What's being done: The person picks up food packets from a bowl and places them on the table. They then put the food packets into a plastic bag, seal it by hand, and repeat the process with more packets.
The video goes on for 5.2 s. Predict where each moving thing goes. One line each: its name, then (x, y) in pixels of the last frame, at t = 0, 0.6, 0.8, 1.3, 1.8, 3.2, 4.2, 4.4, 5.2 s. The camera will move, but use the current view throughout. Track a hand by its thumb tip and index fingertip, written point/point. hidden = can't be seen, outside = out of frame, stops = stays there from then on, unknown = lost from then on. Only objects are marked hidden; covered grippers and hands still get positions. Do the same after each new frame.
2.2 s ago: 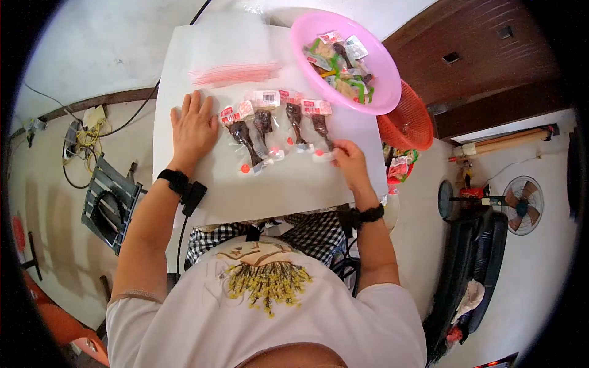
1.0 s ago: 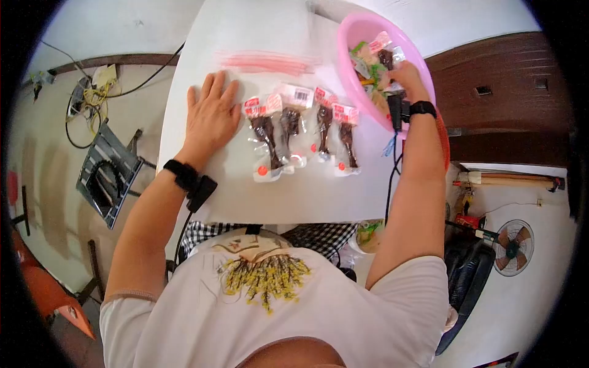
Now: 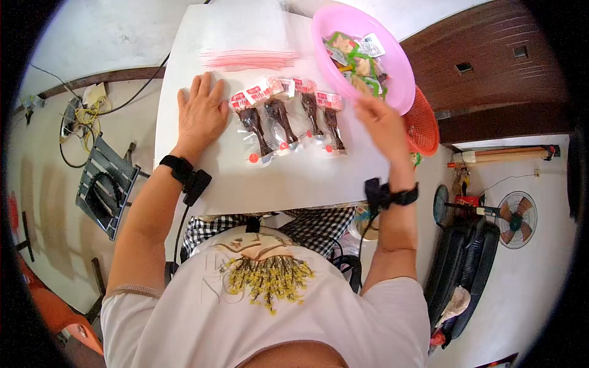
vacuum-packed duck leg with red label: (252, 124) (252, 124) (252, 124) (252, 124) (252, 124) (255, 123) (256, 92) stops
vacuum-packed duck leg with red label: (331, 122) (331, 122) (331, 122) (331, 122) (331, 122) (331, 118) (329, 110) stops
vacuum-packed duck leg with red label: (278, 115) (278, 115) (278, 115) (278, 115) (278, 115) (280, 113) (289, 94) stops
vacuum-packed duck leg with red label: hidden (381, 75) (379, 71) (385, 67) (407, 72) (310, 112) (309, 98) stops
left hand: (222, 102)/(218, 81) (220, 102)/(218, 80) (219, 102)/(219, 79) (220, 103)/(219, 79) (221, 103)/(220, 81) (245, 126)/(241, 92) (263, 81)/(266, 62) (241, 54)/(240, 45) (233, 45)/(227, 45)
right hand: (355, 112)/(356, 103) (391, 71)/(393, 76) (376, 72)/(382, 73) (383, 65)/(382, 70) (420, 57)/(414, 55) (304, 140)/(325, 111) (304, 120)/(334, 107) (317, 122)/(339, 109) (326, 122)/(333, 115)

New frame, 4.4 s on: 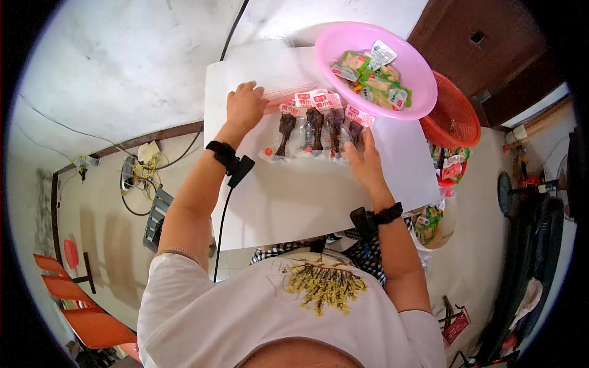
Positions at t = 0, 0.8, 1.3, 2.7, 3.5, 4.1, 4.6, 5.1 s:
vacuum-packed duck leg with red label: (285, 129) (285, 129) (285, 129) (285, 129) (282, 131) (236, 145) (213, 237) (232, 234)
clear zip bag with red seal: (267, 74) (266, 76) (276, 85) (334, 182) (337, 188) (292, 187) (253, 180) (247, 190)
left hand: (264, 100)/(261, 92) (254, 94)/(249, 95) (252, 95)/(247, 96) (307, 203)/(308, 199) (285, 162)/(266, 150) (236, 170)/(225, 160) (205, 268)/(199, 249) (227, 252)/(225, 243)
right hand: (345, 144)/(365, 126) (355, 141)/(362, 132) (366, 155)/(370, 144) (376, 210)/(376, 206) (363, 226)/(370, 228) (336, 215)/(345, 219) (275, 206)/(282, 205) (269, 214)/(273, 212)

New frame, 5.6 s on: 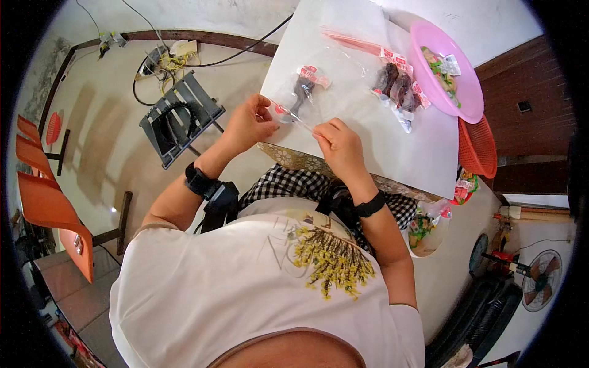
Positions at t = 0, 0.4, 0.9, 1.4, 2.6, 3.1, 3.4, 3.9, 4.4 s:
vacuum-packed duck leg with red label: (303, 92) (306, 90) (315, 77) (315, 67) (322, 66) stops
vacuum-packed duck leg with red label: (403, 89) (403, 89) (403, 89) (403, 89) (403, 89) (403, 89) (402, 90) (399, 95) (348, 90)
clear zip bag with red seal: (322, 90) (325, 89) (330, 88) (331, 82) (337, 89) (334, 92) (334, 92) (333, 91) (321, 83)
left hand: (278, 128)/(269, 107) (287, 127)/(297, 106) (301, 116)/(302, 107) (312, 105)/(315, 102) (321, 131)/(329, 112) (322, 137)/(326, 127) (321, 141)/(322, 131) (320, 142)/(321, 133) (315, 108)/(322, 101)
right hand: (316, 135)/(318, 134) (316, 138)/(318, 136) (326, 140)/(327, 138) (333, 140)/(333, 136) (401, 112)/(420, 108) (397, 113)/(416, 112) (395, 106)/(414, 104) (401, 105)/(405, 112) (351, 111)/(351, 115)

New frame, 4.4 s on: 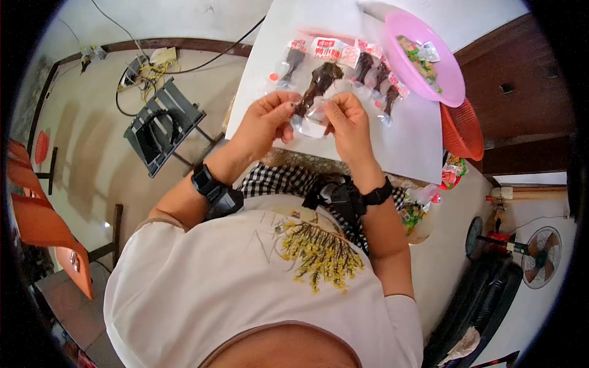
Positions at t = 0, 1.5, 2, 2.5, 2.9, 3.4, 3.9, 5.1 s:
vacuum-packed duck leg with red label: (364, 65) (364, 65) (364, 65) (364, 65) (364, 65) (377, 64) (382, 71) (384, 69)
vacuum-packed duck leg with red label: (321, 82) (290, 117) (325, 94) (335, 91) (334, 88) (337, 75) stops
clear zip bag with red seal: (294, 78) (304, 83) (305, 82) (308, 84) (307, 87) (311, 90) (308, 85) (313, 82)
left hand: (290, 103)/(297, 96) (257, 121)/(261, 122) (296, 120)/(298, 110) (304, 124)/(310, 115) (302, 125)/(306, 116) (302, 124)/(305, 117) (301, 120)/(302, 113) (288, 128)/(302, 111)
right hand: (326, 102)/(327, 106) (312, 126)/(316, 126) (314, 130)/(317, 129) (316, 132)/(319, 130) (337, 95)/(339, 81) (355, 92)/(359, 78) (319, 130)/(331, 121) (378, 90)/(380, 83)

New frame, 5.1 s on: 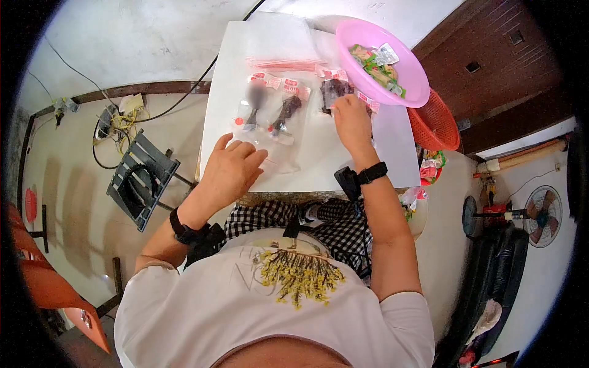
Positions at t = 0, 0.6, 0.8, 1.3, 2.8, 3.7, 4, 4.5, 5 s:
vacuum-packed duck leg with red label: (340, 90) (275, 163) (270, 196) (231, 172) (263, 126) (279, 108) (278, 108) (277, 103) (272, 101)
left hand: (256, 172)/(265, 155) (207, 132)/(251, 148) (201, 158)/(242, 182) (238, 201)/(246, 180) (256, 151)/(261, 149) (275, 139)/(270, 120) (265, 135)/(267, 124) (267, 131)/(266, 116) (259, 150)/(256, 128)
right hand: (338, 112)/(339, 104) (323, 185)/(324, 185) (316, 208)/(317, 205) (257, 227)/(255, 220) (275, 159)/(277, 156) (276, 161)/(279, 158) (276, 161)/(279, 158) (278, 164)/(279, 162) (310, 119)/(318, 108)

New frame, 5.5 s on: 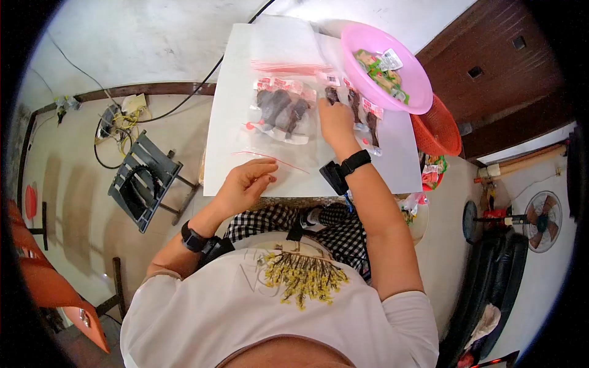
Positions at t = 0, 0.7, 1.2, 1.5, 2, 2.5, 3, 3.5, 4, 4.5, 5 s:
vacuum-packed duck leg with barcode label: (331, 95) (299, 131) (256, 192) (247, 177) (213, 175) (256, 181) (281, 128) (288, 117) stops
vacuum-packed duck leg with red label: (372, 125) (372, 125) (372, 125) (372, 125) (372, 125) (372, 125) (372, 125) (372, 125) (382, 125) (378, 143) (308, 159)
left hand: (266, 178)/(276, 169) (246, 152)/(256, 141) (251, 222)/(254, 201) (275, 218)/(252, 167) (198, 204)/(209, 203) (231, 189)/(245, 197) (278, 145)/(282, 152) (286, 139)/(288, 142) (269, 154)/(277, 158) (273, 187)/(282, 192) (277, 185)/(284, 169)
right hand: (326, 113)/(328, 107) (324, 146)/(318, 130) (284, 207)/(274, 190) (249, 212)/(254, 168) (289, 175)/(296, 155) (294, 158)/(297, 155) (289, 161)/(290, 156) (287, 163)/(287, 157) (369, 139)/(381, 131) (374, 159)/(378, 154) (281, 188)/(288, 165)

